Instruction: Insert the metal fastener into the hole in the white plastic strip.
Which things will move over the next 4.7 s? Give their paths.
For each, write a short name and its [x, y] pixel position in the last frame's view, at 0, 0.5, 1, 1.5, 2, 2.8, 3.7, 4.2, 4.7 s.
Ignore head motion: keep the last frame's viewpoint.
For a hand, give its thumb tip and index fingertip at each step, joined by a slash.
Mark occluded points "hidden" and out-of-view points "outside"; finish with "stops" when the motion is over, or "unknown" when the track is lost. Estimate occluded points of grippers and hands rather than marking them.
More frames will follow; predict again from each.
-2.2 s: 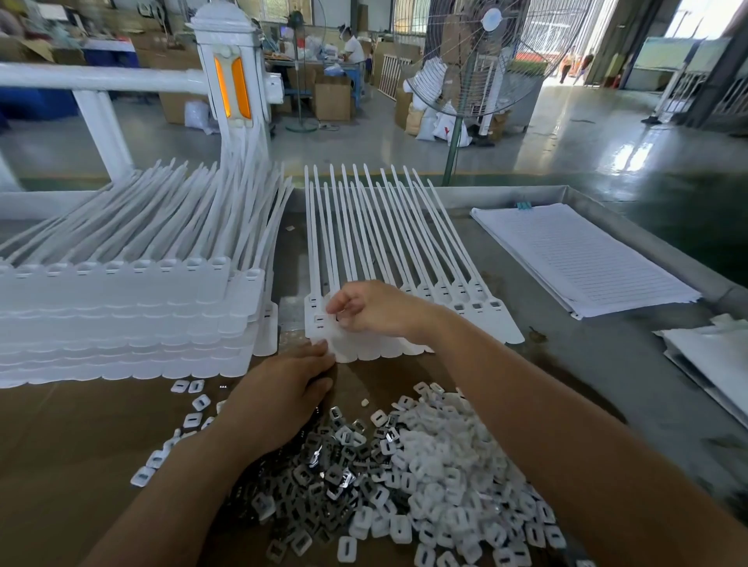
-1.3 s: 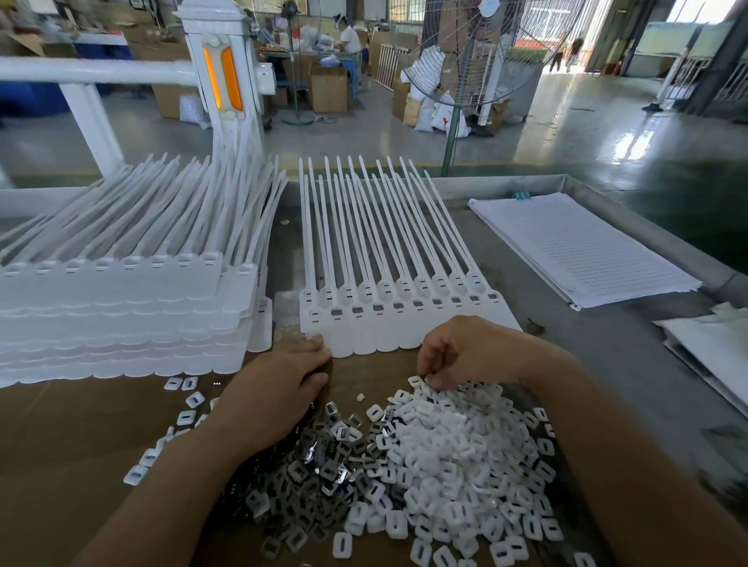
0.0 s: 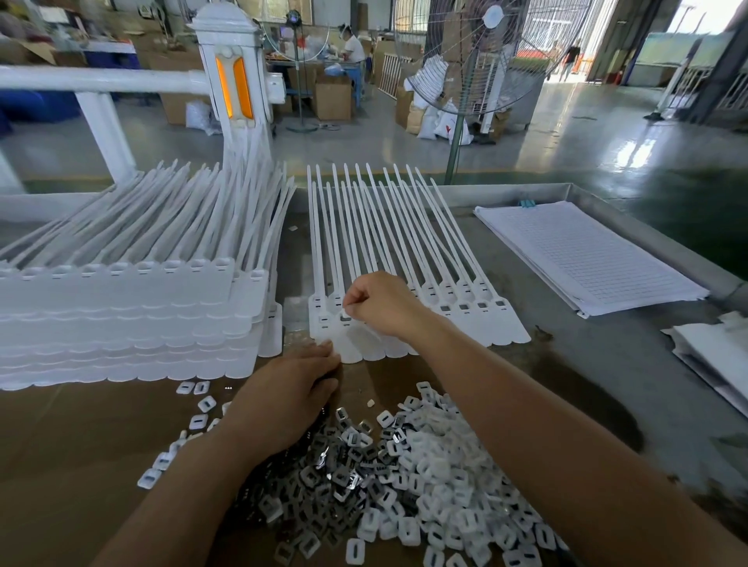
small white plastic insert: hidden hidden hidden hidden hidden [419, 387] [413, 353] [384, 315] [364, 311]
right hand: [352, 306]/[344, 310] [346, 308]/[343, 315] [341, 310]/[342, 301] [340, 312]/[345, 303] [356, 318]/[353, 313] [407, 386]/[411, 377] [411, 357]/[406, 350] [382, 318]/[375, 311] [366, 303]/[357, 303]

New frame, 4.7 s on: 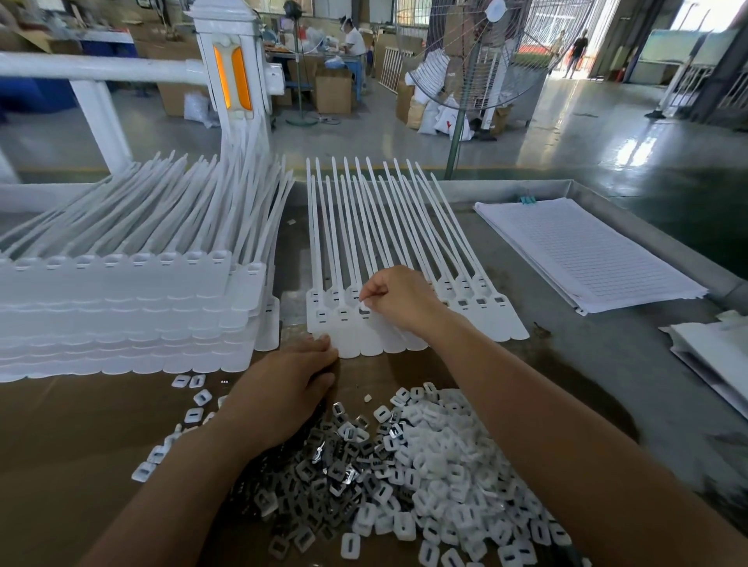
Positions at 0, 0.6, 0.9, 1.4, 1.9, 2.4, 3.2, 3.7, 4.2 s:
small white plastic insert: hidden hidden hidden hidden hidden [421, 389] [416, 327] [384, 304] [383, 309]
right hand: [366, 298]/[357, 298] [361, 305]/[358, 291] [366, 303]/[366, 295] [375, 310]/[361, 304] [422, 364]/[414, 357] [413, 392]/[422, 384] [410, 333]/[410, 327] [385, 300]/[378, 297] [381, 303]/[375, 303]

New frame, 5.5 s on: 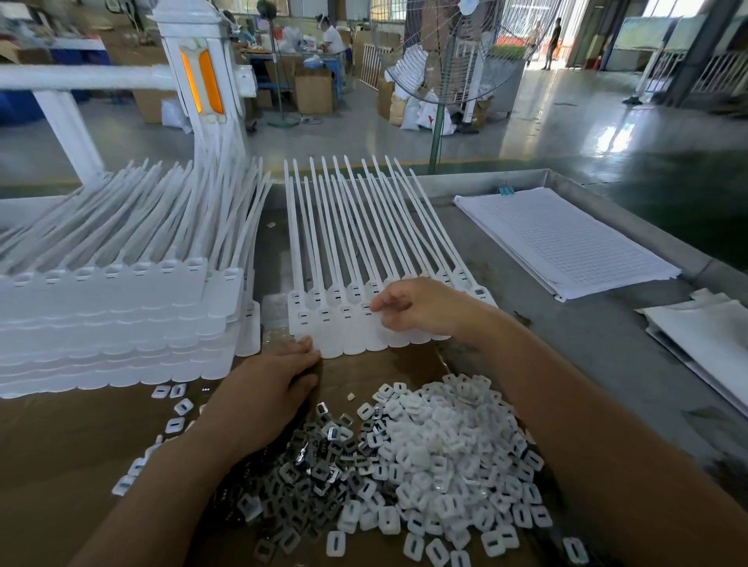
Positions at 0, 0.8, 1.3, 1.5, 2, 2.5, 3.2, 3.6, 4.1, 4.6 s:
small white plastic insert: hidden [394, 390] [406, 377] [403, 362] [393, 302] [386, 302] stops
right hand: [378, 320]/[366, 309] [391, 388]/[386, 386] [400, 380]/[395, 375] [400, 364]/[398, 359] [392, 303]/[387, 301] [386, 298]/[379, 302] [381, 299]/[383, 293] [391, 294]/[385, 292] [400, 328]/[393, 318] [396, 406]/[389, 393]

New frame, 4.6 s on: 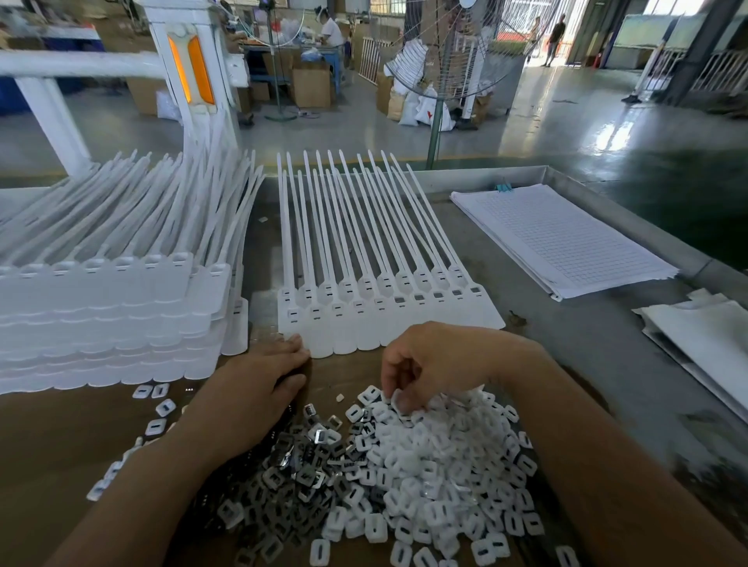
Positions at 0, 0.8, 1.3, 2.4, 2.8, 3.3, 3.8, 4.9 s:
small white plastic insert: [396, 400] [405, 370] [413, 288] [398, 299] stops
small white plastic insert: hidden hidden hidden hidden hidden hidden [439, 379] [419, 291]
right hand: [388, 409]/[382, 395] [394, 383]/[388, 369] [413, 289]/[406, 285] [396, 296]/[393, 286] [404, 294]/[394, 286] [416, 333]/[399, 314] [431, 386]/[425, 374] [419, 287]/[416, 287]

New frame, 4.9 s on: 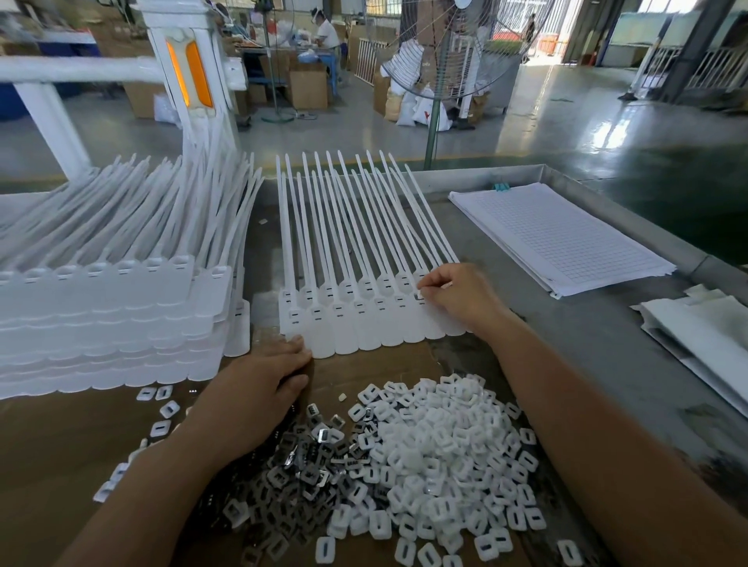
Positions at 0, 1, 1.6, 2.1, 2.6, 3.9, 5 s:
small white plastic insert: hidden hidden hidden [421, 385] [426, 339] [437, 295] [438, 296]
right hand: [419, 287]/[415, 287] [413, 293]/[413, 282] [428, 307]/[419, 300] [416, 391]/[411, 380] [422, 342]/[420, 337] [433, 290]/[430, 290] [445, 288]/[432, 282]

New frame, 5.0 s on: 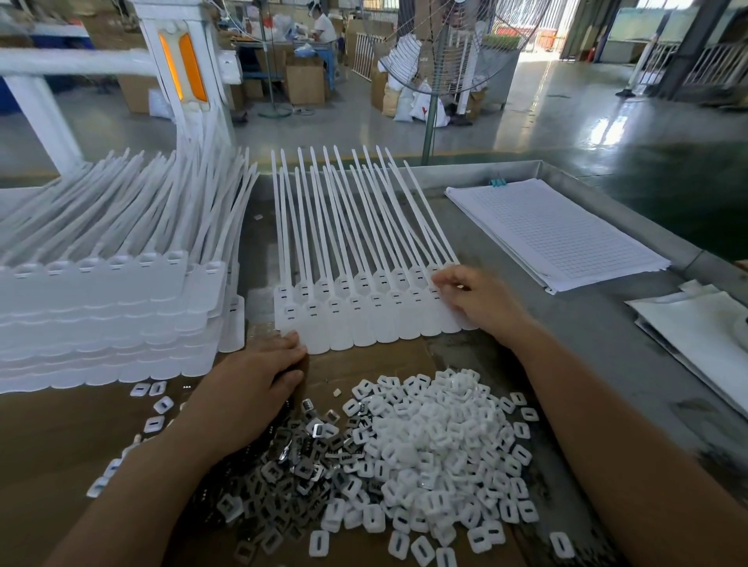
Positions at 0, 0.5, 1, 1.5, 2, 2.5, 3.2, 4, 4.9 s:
small white plastic insert: hidden hidden [450, 373] [450, 346] [472, 284] [462, 277] [452, 288] stops
right hand: [441, 284]/[428, 278] [444, 363]/[433, 352] [444, 372]/[438, 369] [443, 342]/[434, 349] [470, 278]/[471, 267] [463, 275]/[459, 270] [449, 287]/[448, 285] [451, 285]/[450, 283] [471, 382]/[457, 367]

